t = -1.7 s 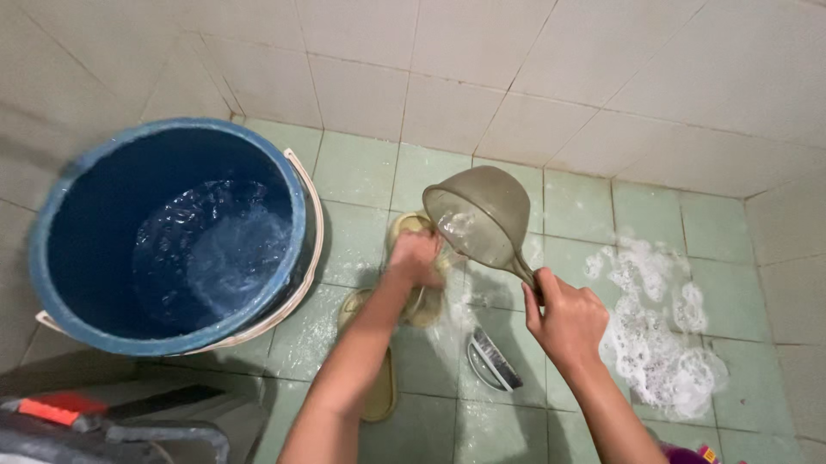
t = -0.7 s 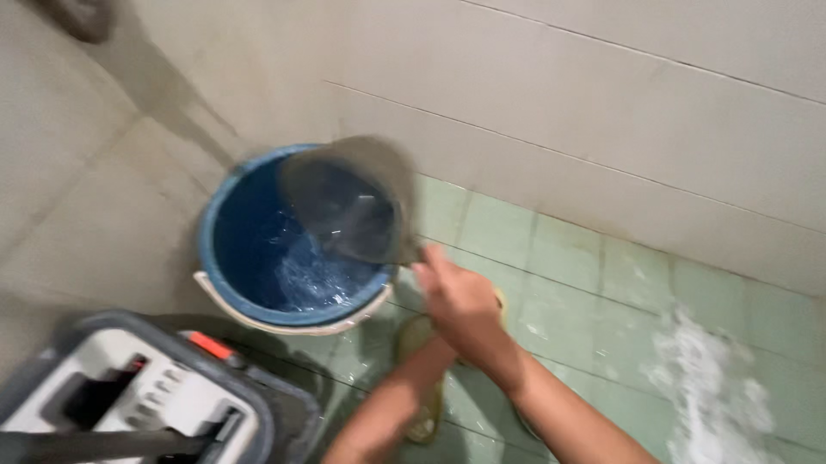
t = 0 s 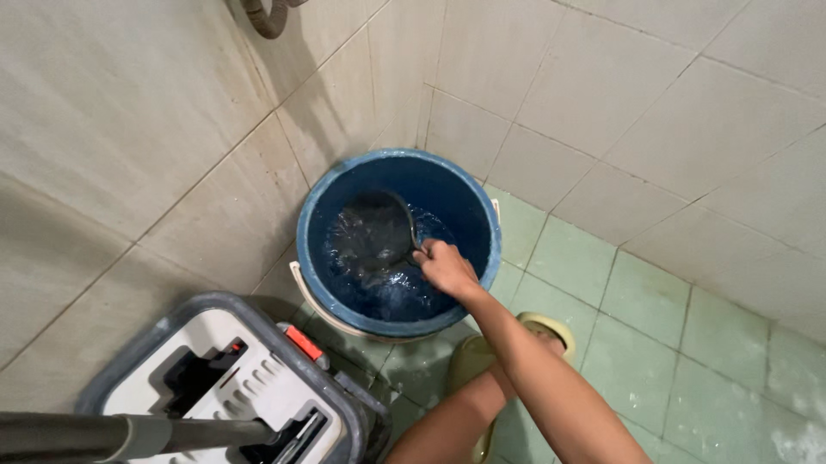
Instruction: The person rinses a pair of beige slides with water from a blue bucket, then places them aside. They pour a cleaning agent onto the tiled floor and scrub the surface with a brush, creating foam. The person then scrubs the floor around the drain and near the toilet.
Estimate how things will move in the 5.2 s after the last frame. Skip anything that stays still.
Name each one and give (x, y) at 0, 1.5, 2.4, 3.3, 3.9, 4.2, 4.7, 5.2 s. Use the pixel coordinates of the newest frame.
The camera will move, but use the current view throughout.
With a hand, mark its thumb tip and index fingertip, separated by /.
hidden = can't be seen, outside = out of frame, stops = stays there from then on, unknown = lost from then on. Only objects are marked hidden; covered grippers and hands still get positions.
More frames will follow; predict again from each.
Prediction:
translucent gray water dipper: (374, 232) (581, 300) (617, 335) (631, 331) (589, 358) (581, 389) (568, 428) (576, 341)
beige slide sandal: (545, 338) (511, 366) (513, 347) (528, 369) (504, 399) (504, 399) (510, 405) (493, 376)
beige slide sandal: (470, 380) (470, 380) (470, 380) (470, 380) (470, 380) (470, 380) (501, 394) (495, 343)
left hand: (564, 374)/(552, 360) (542, 370)/(531, 347) (508, 286)/(493, 300) (514, 294)/(521, 318) (503, 367)/(510, 336) (462, 429)/(441, 414) (510, 411)/(465, 381) (472, 356)/(466, 342)
right hand: (416, 254)/(422, 262) (575, 349)/(575, 357) (589, 378)/(592, 391) (592, 391)/(585, 393) (573, 406)/(579, 418) (572, 449)/(575, 453) outside (575, 397)/(566, 394)

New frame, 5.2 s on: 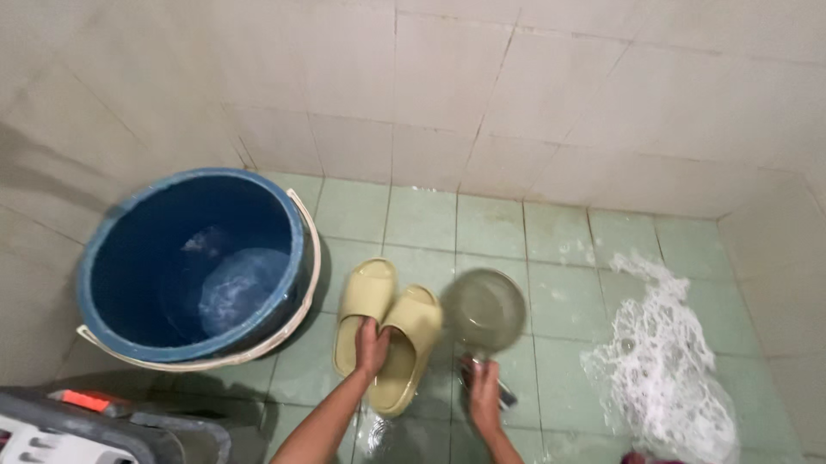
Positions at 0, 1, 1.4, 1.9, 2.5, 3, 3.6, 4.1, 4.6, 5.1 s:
translucent gray water dipper: (483, 311) (445, 205) (225, 143) (226, 209) (165, 140) (247, 160) (391, 242) (398, 235) (404, 253) (465, 268)
beige slide sandal: (405, 349) (379, 321) (329, 330) (346, 330) (366, 354) (399, 356) (369, 356) (393, 371) (391, 328) (365, 312)
beige slide sandal: (364, 313) (330, 360) (342, 317) (354, 271) (326, 286) (302, 298) (332, 280) (333, 306) (323, 310) (379, 269)
left hand: (388, 331)/(383, 319) (373, 289)/(392, 296) (322, 317)/(344, 323) (359, 314)/(383, 317) (377, 313)/(398, 315) (394, 312)/(407, 303) (380, 337)/(391, 329) (398, 340)/(401, 332) (389, 310)/(391, 300) (387, 282)/(400, 281)
right hand: (478, 364)/(475, 362) (446, 284)/(450, 278) (292, 197)/(289, 188) (271, 238)/(292, 231) (265, 207)/(277, 220) (324, 252)/(333, 264) (395, 310)/(401, 314) (400, 300)/(408, 312) (435, 317)/(455, 333) (490, 333)/(511, 354)

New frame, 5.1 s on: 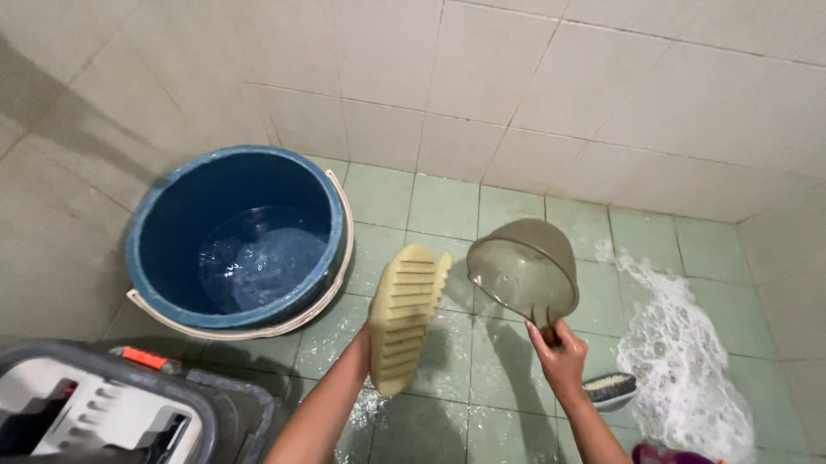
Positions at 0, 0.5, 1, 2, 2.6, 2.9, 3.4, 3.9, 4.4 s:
translucent gray water dipper: (523, 269) (520, 276) (547, 281) (512, 359) stops
beige slide sandal: (401, 318) (393, 290) (374, 285) (456, 299) (458, 285) (486, 283) (533, 273) (509, 283) (526, 272)
beige slide sandal: (439, 281) (445, 270) (447, 270) (400, 267) (502, 271) (538, 274) (427, 282) (424, 251) (445, 253)
left hand: (418, 286)/(429, 282) (412, 284)/(424, 281) (404, 279)/(418, 274) (426, 299)/(419, 277) (461, 335)/(464, 288) (471, 330)/(421, 290) (433, 329)/(413, 306) (431, 313)/(405, 277) (426, 306)/(404, 277)
right hand: (531, 324)/(555, 342) (522, 327)/(545, 348) (536, 330)/(548, 353) (425, 349)/(454, 324) (468, 323)/(446, 310) (488, 319)/(476, 302) (508, 321)/(537, 294) (489, 330)/(498, 309) (514, 322)/(544, 309)

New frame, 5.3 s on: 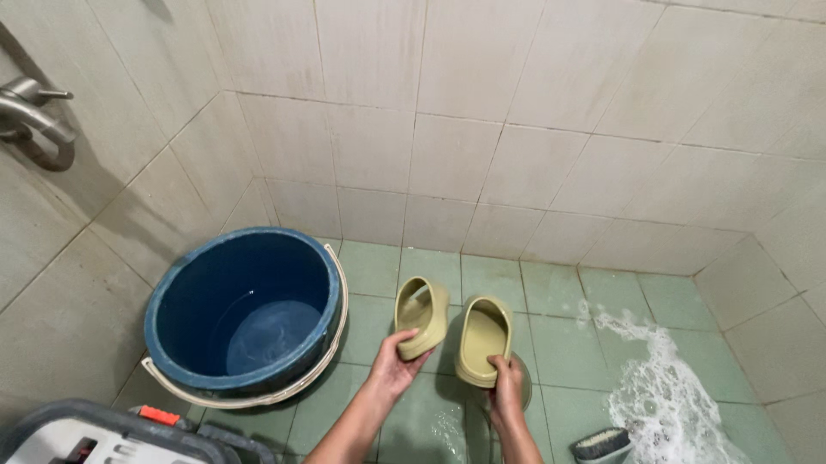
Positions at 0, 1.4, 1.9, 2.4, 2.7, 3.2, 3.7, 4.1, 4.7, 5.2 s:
beige slide sandal: (484, 340) (473, 337) (509, 336) (502, 346) (495, 347) (495, 354) (496, 361) (497, 367) stops
beige slide sandal: (421, 317) (408, 319) (425, 323) (445, 331) (446, 328) (448, 330) (448, 337) (447, 343) (447, 346) (450, 349)
left hand: (411, 328)/(421, 330) (417, 338)/(400, 334) (412, 327)/(411, 334) (450, 349)/(426, 331) (462, 356)/(432, 325) (464, 358)/(433, 329) (462, 359)/(434, 332) (457, 353)/(434, 338) (458, 357)/(433, 341) (463, 367)/(432, 341)
right hand: (494, 357)/(490, 353) (488, 371)/(482, 361) (515, 368)/(503, 360) (505, 369)/(498, 365) (497, 370)/(496, 368) (498, 377)/(494, 374) (500, 385)/(493, 386) (500, 390)/(493, 389) (498, 393)/(489, 396) (501, 396)/(491, 396)

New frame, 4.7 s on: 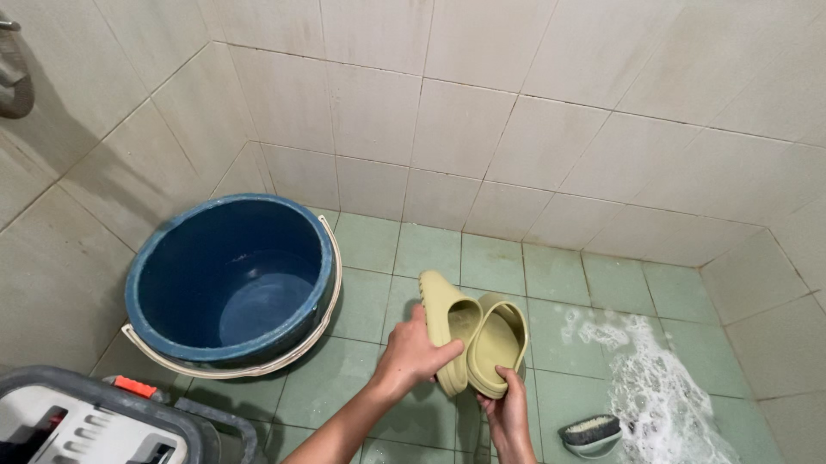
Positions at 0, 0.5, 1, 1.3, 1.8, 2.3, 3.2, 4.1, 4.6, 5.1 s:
beige slide sandal: (497, 345) (497, 347) (500, 349) (500, 351) (508, 301) (456, 311) (413, 298) (88, 372) outside outside
beige slide sandal: (448, 329) (451, 331) (461, 319) (461, 319) (458, 331) (435, 367) (337, 289) outside outside outside
left hand: (460, 340)/(434, 324) (465, 349)/(433, 322) (472, 371)/(446, 335) (472, 374)/(448, 338) (463, 388)/(444, 353) (447, 389)/(423, 355) (301, 350)/(334, 318) outside/(36, 459) outside outside
right hand: (501, 367)/(492, 370) (504, 370)/(494, 369) (502, 370)/(494, 370) (500, 371)/(498, 369) (479, 357)/(520, 332) (447, 378)/(478, 356) (436, 354)/(400, 311) (221, 384)/(213, 328) unknown

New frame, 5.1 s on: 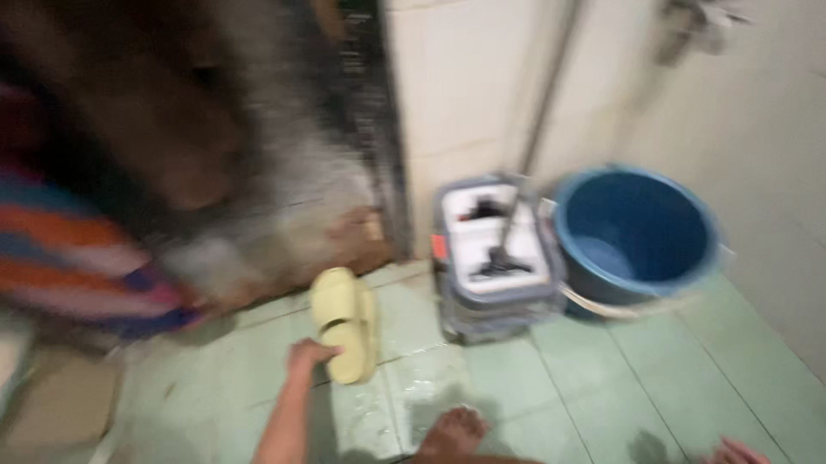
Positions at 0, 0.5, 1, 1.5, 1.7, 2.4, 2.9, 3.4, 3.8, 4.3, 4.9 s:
translucent gray water dipper: outside outside outside outside outside outside outside outside outside outside (775, 376)
left hand: (348, 350)/(330, 350) (643, 451)/(624, 418) outside outside outside outside outside outside outside outside outside
right hand: (735, 433)/(729, 422) outside outside outside outside outside outside outside outside outside (806, 441)/(812, 437)

